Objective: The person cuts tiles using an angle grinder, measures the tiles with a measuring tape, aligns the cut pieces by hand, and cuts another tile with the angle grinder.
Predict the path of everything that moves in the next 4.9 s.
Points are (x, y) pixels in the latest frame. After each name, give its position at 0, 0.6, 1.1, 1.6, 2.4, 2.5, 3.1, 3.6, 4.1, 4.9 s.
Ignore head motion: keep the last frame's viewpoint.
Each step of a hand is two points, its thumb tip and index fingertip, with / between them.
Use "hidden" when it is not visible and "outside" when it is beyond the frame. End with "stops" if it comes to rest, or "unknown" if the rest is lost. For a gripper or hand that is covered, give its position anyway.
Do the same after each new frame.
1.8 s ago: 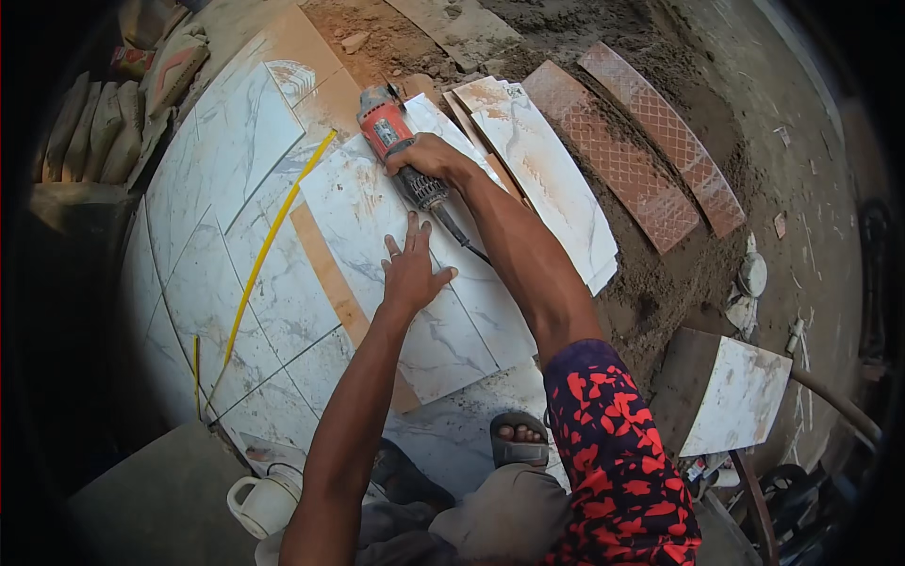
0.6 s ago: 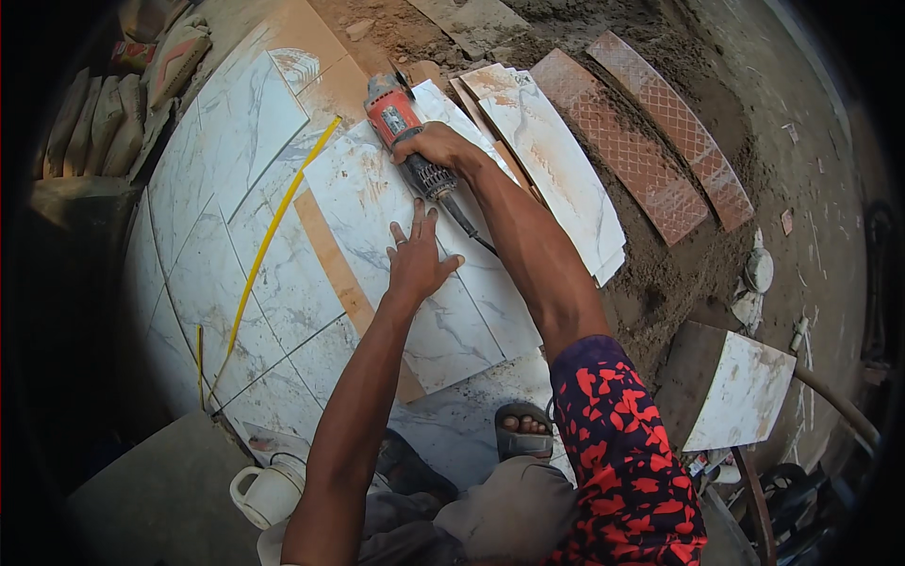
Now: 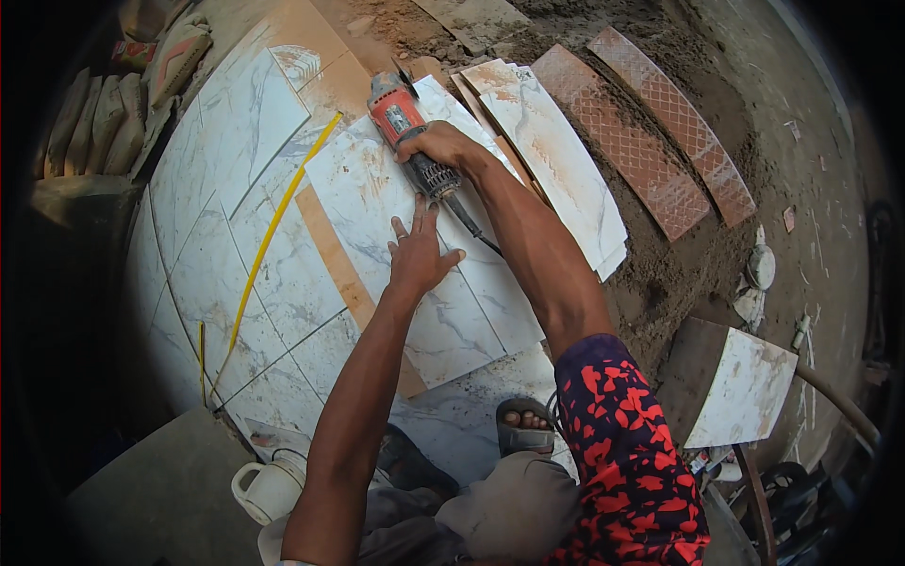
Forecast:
red angle grinder: (412, 136) (414, 141) (416, 143) (419, 149) (421, 155) (424, 156) (429, 160) (434, 166) (434, 170) (436, 177)
right hand: (400, 158)/(411, 158) (402, 161)/(415, 161) (406, 167)/(419, 166) (409, 175)/(421, 173) (415, 181)/(424, 182) (417, 184)/(428, 182) (428, 189)/(432, 185) (432, 195)/(435, 187) (435, 198)/(437, 191) (436, 207)/(439, 203)

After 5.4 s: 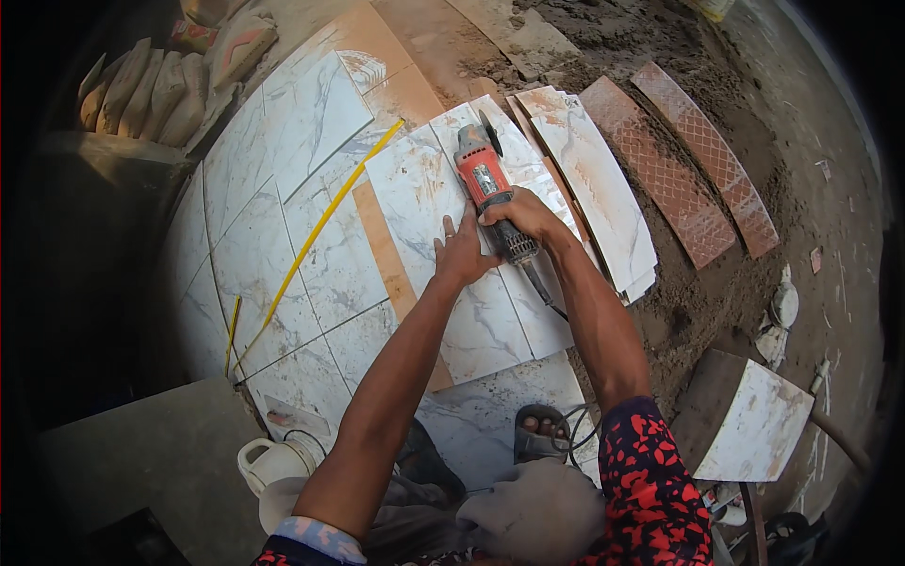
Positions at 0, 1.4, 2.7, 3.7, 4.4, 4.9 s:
red angle grinder: (489, 191) (498, 207) (503, 216) (507, 224) (510, 232) (513, 236)
right hand: (488, 219)/(491, 216) (495, 237)/(497, 231) (501, 248)/(503, 236) (505, 260)/(507, 245) (509, 266)/(511, 255) (510, 274)/(511, 254)

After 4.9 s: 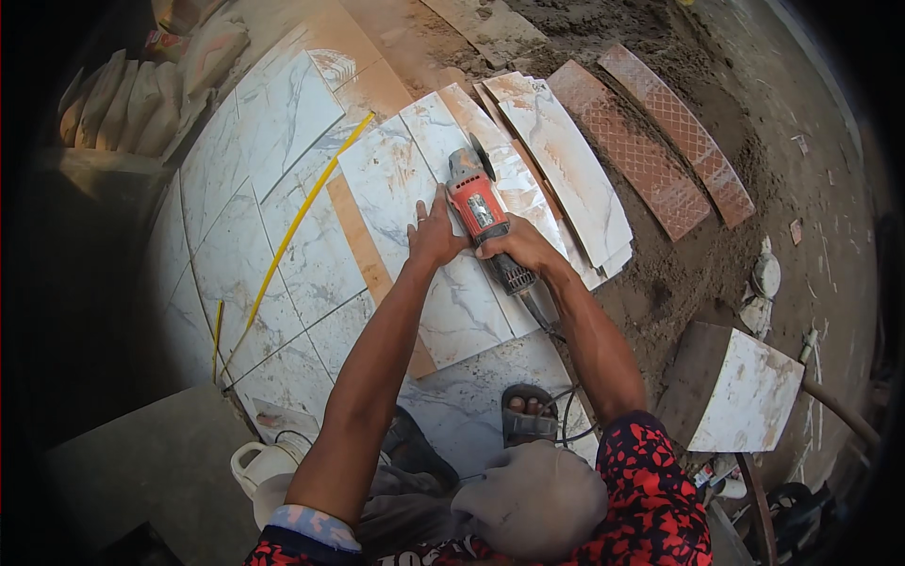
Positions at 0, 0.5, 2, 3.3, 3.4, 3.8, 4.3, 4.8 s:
red angle grinder: (485, 218) (487, 225) (500, 250) (513, 274) (513, 275) (517, 283) (526, 296) (531, 305)
left hand: (474, 245)/(437, 186) (475, 246)/(435, 186) (470, 245)/(457, 191) (469, 241)/(461, 192) stops
right hand: (484, 255)/(485, 236) (487, 262)/(488, 245) (500, 290)/(501, 265) (511, 315)/(514, 290) (512, 318)/(514, 292) (515, 327)/(517, 299) (523, 340)/(524, 309) (529, 352)/(531, 313)

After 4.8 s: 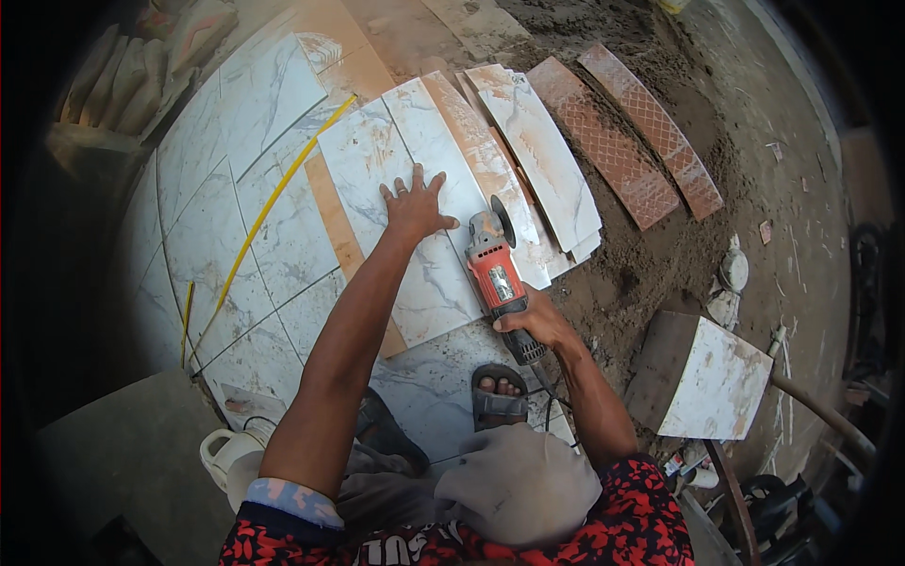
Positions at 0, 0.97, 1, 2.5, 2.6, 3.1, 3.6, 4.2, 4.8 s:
red angle grinder: (502, 284) (512, 305) (512, 304) (528, 331) (527, 332) (533, 341) (534, 350) (588, 366) (571, 289)
narrow white marble tile strip: (455, 185) (455, 185) (455, 185) (455, 185) (455, 185) (455, 185) (455, 185) (458, 190) (386, 213)
left hand: (454, 228)/(440, 175) (454, 229)/(441, 174) (454, 228)/(441, 175) (456, 227)/(444, 173) (455, 226)/(444, 173) (458, 225)/(446, 174) (459, 224)/(447, 171) (500, 198)/(470, 164) (414, 209)/(389, 184)
right hand: (501, 329)/(501, 293) (509, 348)/(506, 318) (509, 348)/(507, 317) (526, 377)/(524, 342) (527, 378)/(525, 343) (530, 387)/(528, 355) (514, 454)/(515, 415) (558, 428)/(557, 397) (562, 336)/(561, 300)

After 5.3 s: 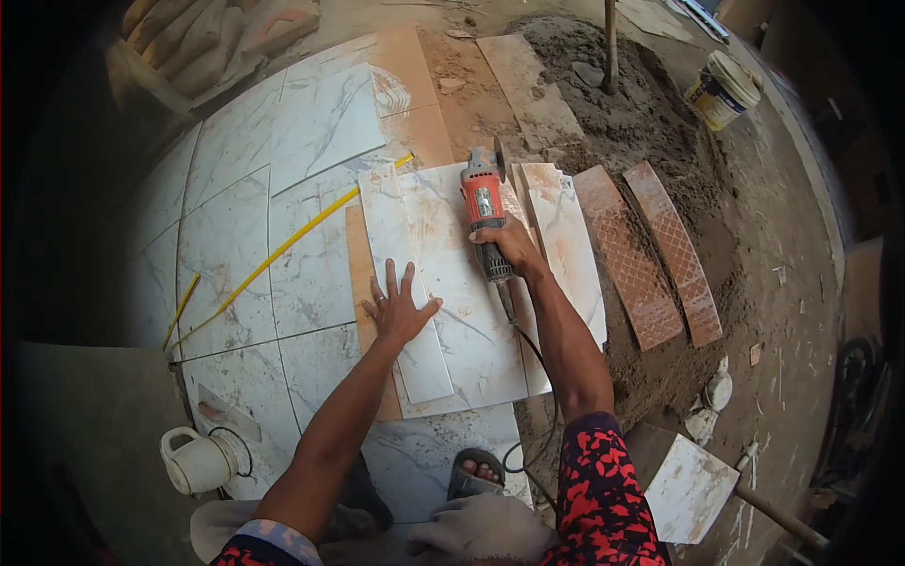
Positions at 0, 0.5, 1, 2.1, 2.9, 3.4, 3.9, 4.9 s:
red angle grinder: (485, 212) (467, 188) (465, 190) (466, 188) (467, 193) (468, 197) (470, 199) (471, 205)
right hand: (477, 237)/(481, 225) (456, 209)/(461, 201) stops

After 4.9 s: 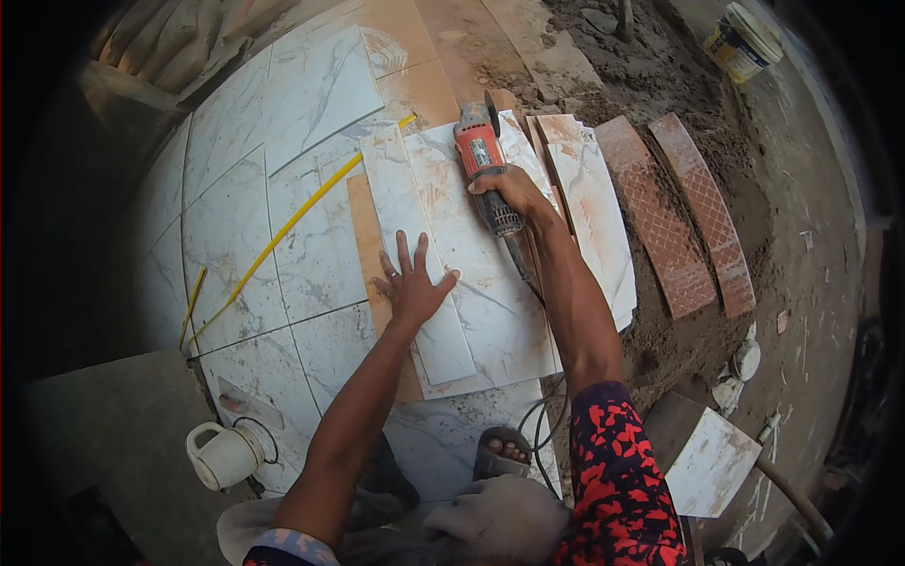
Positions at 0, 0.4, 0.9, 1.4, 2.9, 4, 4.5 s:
red angle grinder: (484, 167) (483, 169) (485, 172) (487, 176) (491, 187) (491, 193) (492, 198)
right hand: (476, 190)/(482, 190) (475, 191)/(480, 190) (477, 194)/(482, 193) (478, 198)/(484, 197) (482, 210)/(487, 205) (484, 218)/(488, 209) (486, 223)/(489, 213)

